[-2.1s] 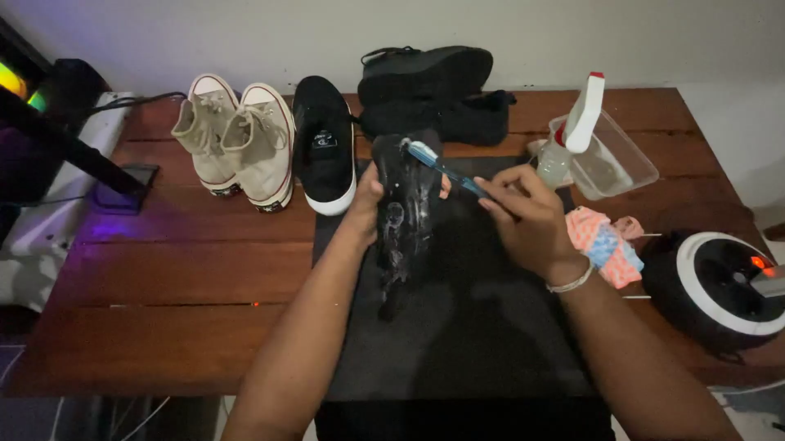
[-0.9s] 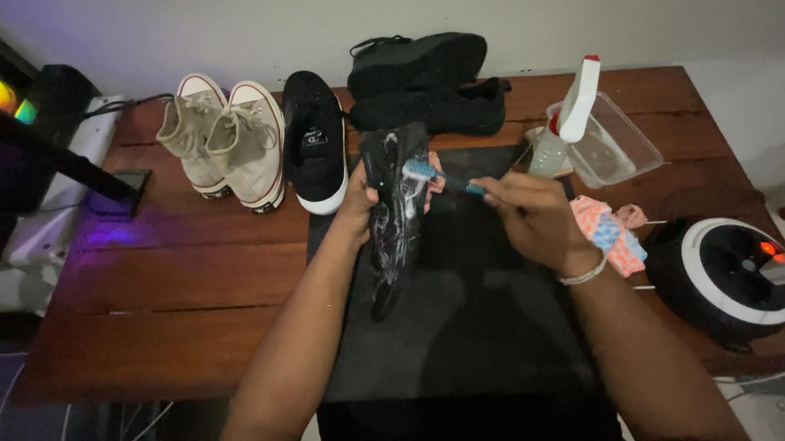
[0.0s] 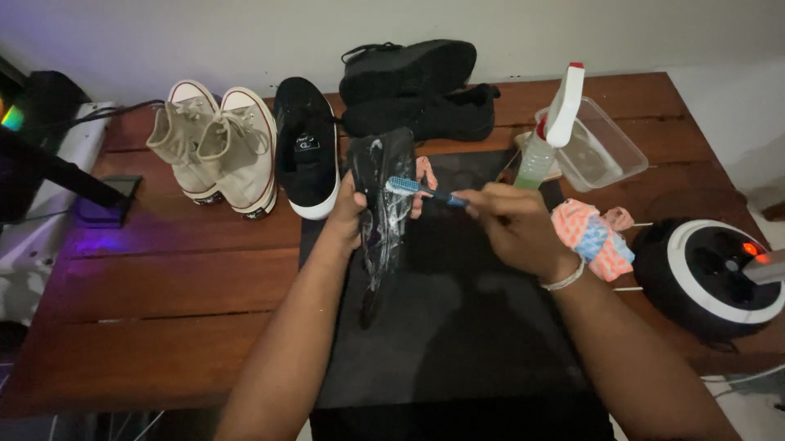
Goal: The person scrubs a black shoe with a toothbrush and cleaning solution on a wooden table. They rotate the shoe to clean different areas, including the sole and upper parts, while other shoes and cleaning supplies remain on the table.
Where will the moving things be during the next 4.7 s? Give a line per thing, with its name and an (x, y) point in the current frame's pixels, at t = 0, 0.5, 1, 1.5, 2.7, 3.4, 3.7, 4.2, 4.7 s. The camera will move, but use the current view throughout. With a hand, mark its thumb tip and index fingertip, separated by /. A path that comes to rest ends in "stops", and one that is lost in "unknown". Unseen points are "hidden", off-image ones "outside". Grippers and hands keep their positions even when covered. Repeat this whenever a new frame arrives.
soapy black shoe: (384, 214) (386, 216) (378, 225) (382, 234) stops
blue toothbrush: (437, 196) (437, 228) (442, 206) (453, 191) (437, 219) (457, 186) (449, 197) (430, 225) (454, 189)
left hand: (366, 190)/(413, 161) (364, 171)/(392, 158) (380, 153)/(410, 152) (400, 166)/(394, 159) (402, 157)/(392, 162) (398, 162)/(395, 163) (390, 163)/(387, 163) (394, 163)/(391, 162) (401, 160)/(396, 161)
right hand: (471, 204)/(453, 201) (470, 228)/(459, 227) (471, 215)/(462, 221) (476, 200)/(470, 208) (465, 225)/(456, 222) (481, 200)/(470, 188) (472, 209)/(465, 207) (460, 232)/(454, 241) (473, 201)/(468, 197)

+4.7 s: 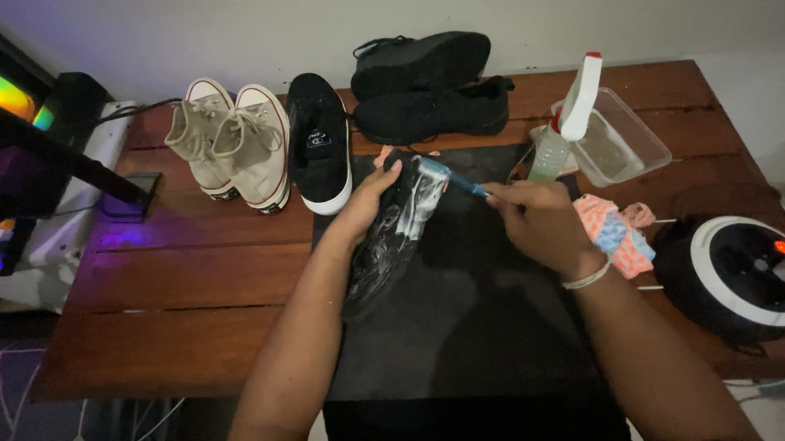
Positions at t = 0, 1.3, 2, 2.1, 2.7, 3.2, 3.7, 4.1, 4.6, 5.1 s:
soapy black shoe: (394, 230) (394, 231) (394, 230) (393, 230) (385, 197) (390, 195) (391, 198) (387, 196) (386, 198) (392, 193)
blue toothbrush: (466, 184) (449, 219) (436, 233) (458, 194) (425, 224) (434, 218) (434, 204) (416, 244) stops
left hand: (412, 155)/(408, 155) (401, 155)/(397, 160) (401, 156)/(401, 159) (399, 156)/(404, 160) (360, 139)/(363, 121) (371, 164)/(392, 155) (374, 168)/(401, 152) (345, 163)/(395, 151) (335, 157)/(404, 154) (351, 169)/(402, 155)
right hand: (485, 196)/(481, 192) (479, 227)/(471, 232) (475, 236)/(462, 245) (484, 205)/(476, 208) (455, 225)/(446, 234) (458, 223)/(451, 234) (460, 215)/(447, 208) (433, 244)/(418, 238) (433, 244)/(425, 239) (433, 242)/(429, 234)

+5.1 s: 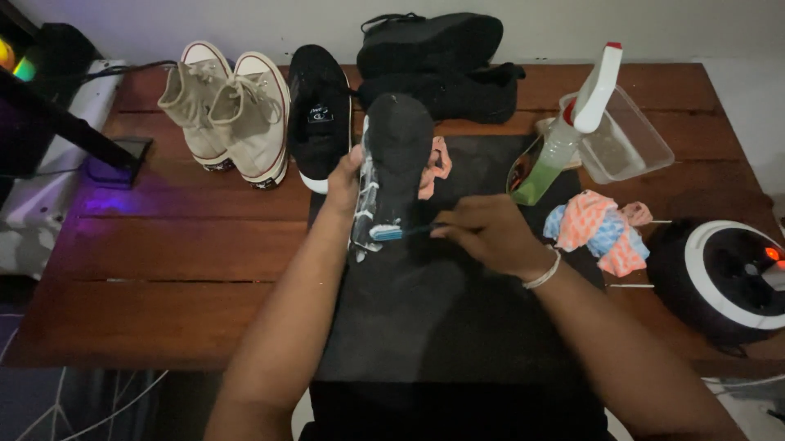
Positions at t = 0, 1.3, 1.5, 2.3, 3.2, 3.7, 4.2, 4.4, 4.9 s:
blue toothbrush: (422, 229) (425, 216) (431, 205) (420, 224) (439, 218) (441, 232) (445, 230) (421, 219) (425, 223)
left hand: (354, 148)/(407, 137) (376, 156)/(394, 132) (384, 145)/(398, 123) (395, 143)/(390, 127) (395, 140)/(391, 125) (394, 136)/(388, 121) (402, 142)/(398, 131) (406, 131)/(408, 124) (399, 140)/(393, 130)
right hand: (433, 228)/(431, 220) (437, 216)/(452, 217) (443, 205)/(464, 209) (431, 222)/(447, 219) (451, 214)/(474, 212) (450, 227)/(474, 223) (455, 225)/(474, 219) (428, 218)/(449, 219) (438, 221)/(451, 223)

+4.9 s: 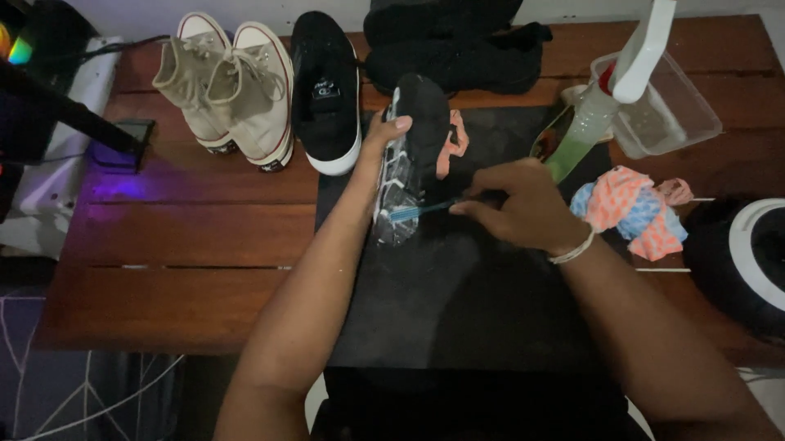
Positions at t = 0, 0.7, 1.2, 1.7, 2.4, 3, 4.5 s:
blue toothbrush: (439, 206) (451, 211) (440, 236) (428, 238) (434, 247) (444, 251) (444, 209)
left hand: (410, 112)/(403, 101) (408, 112)/(399, 101) (412, 109)/(397, 99) (410, 113)/(399, 100) (418, 108)/(402, 99) (412, 108)/(408, 100) (424, 100)/(420, 93)
right hand: (454, 204)/(468, 205) (466, 207)/(485, 208) (450, 234)/(466, 233) (441, 232)/(452, 227) (448, 234)/(460, 230) (456, 242)/(471, 236) (459, 208)/(478, 197)

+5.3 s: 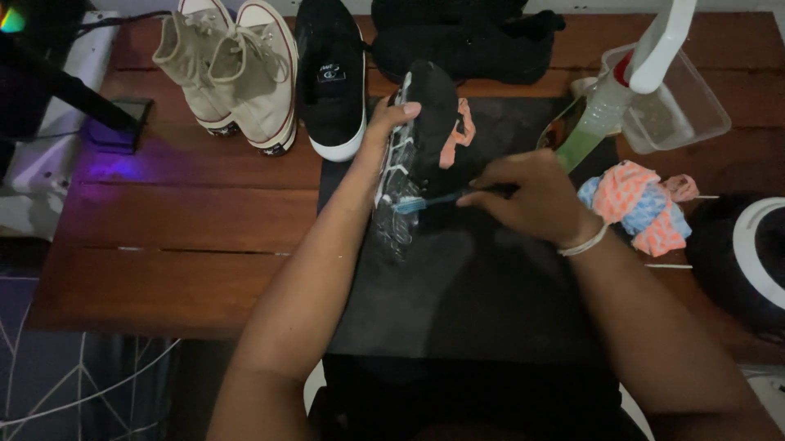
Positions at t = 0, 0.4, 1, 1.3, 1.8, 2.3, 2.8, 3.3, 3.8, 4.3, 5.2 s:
soapy black shoe: (415, 158) (419, 160) (421, 161) (417, 162) (408, 156) (411, 154) (415, 155) (415, 157) (411, 156) (415, 187) (431, 206)
blue toothbrush: (444, 198) (433, 190) (451, 213) (452, 217) (445, 230) (457, 178) (453, 173) (451, 190) (454, 203) (478, 142) (473, 189)
left hand: (432, 101)/(421, 90) (425, 104)/(416, 95) (428, 106)/(418, 98) (422, 109)/(422, 97) (416, 105)/(418, 97) (409, 114)/(418, 107) (410, 109)/(439, 75) (416, 107)/(436, 80) (400, 78)/(401, 75) (429, 85)/(391, 95) (429, 128)/(409, 119)
right hand: (460, 200)/(473, 191) (450, 193)/(462, 184) (465, 211)/(479, 206) (466, 215)/(481, 212) (458, 225)/(471, 225) (474, 177)/(493, 182) (467, 179)/(481, 180) (462, 191)/(485, 198) (462, 204)/(479, 196) (495, 151)/(511, 162) (499, 189)/(503, 185)

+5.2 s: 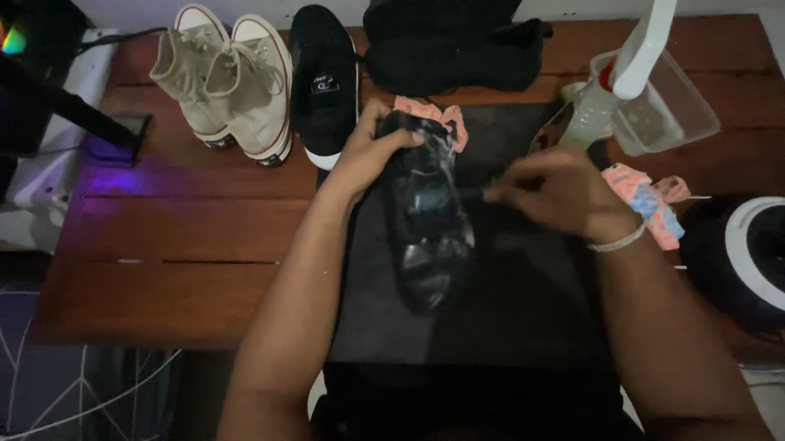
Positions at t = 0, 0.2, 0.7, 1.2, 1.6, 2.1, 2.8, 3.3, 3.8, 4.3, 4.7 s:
soapy black shoe: (426, 212) (434, 214) (434, 215) (428, 218) (425, 218) (416, 219) (414, 227) (416, 234) stops
blue toothbrush: (466, 195) (474, 196) (473, 197) (472, 207) (474, 220) (470, 181) (475, 155) (459, 193) (465, 164) (452, 197) (464, 170)
left hand: (421, 135)/(402, 126) (419, 144)/(404, 134) (415, 144)/(419, 117) (393, 154)/(404, 125) (390, 155)/(403, 120) (386, 154)/(402, 122) (399, 166)/(415, 137) (403, 171)/(417, 141) (404, 169)/(416, 142) (406, 168)/(421, 141) (400, 163)/(420, 133)
right hand: (491, 194)/(495, 190) (488, 196)/(487, 200) (498, 196)/(495, 201) (499, 212)/(503, 212) (494, 218)/(501, 224) (498, 189)/(499, 191) (495, 162)/(501, 167) (472, 197)/(486, 192) (483, 168)/(492, 170) (468, 195)/(479, 195) (488, 168)/(495, 171)

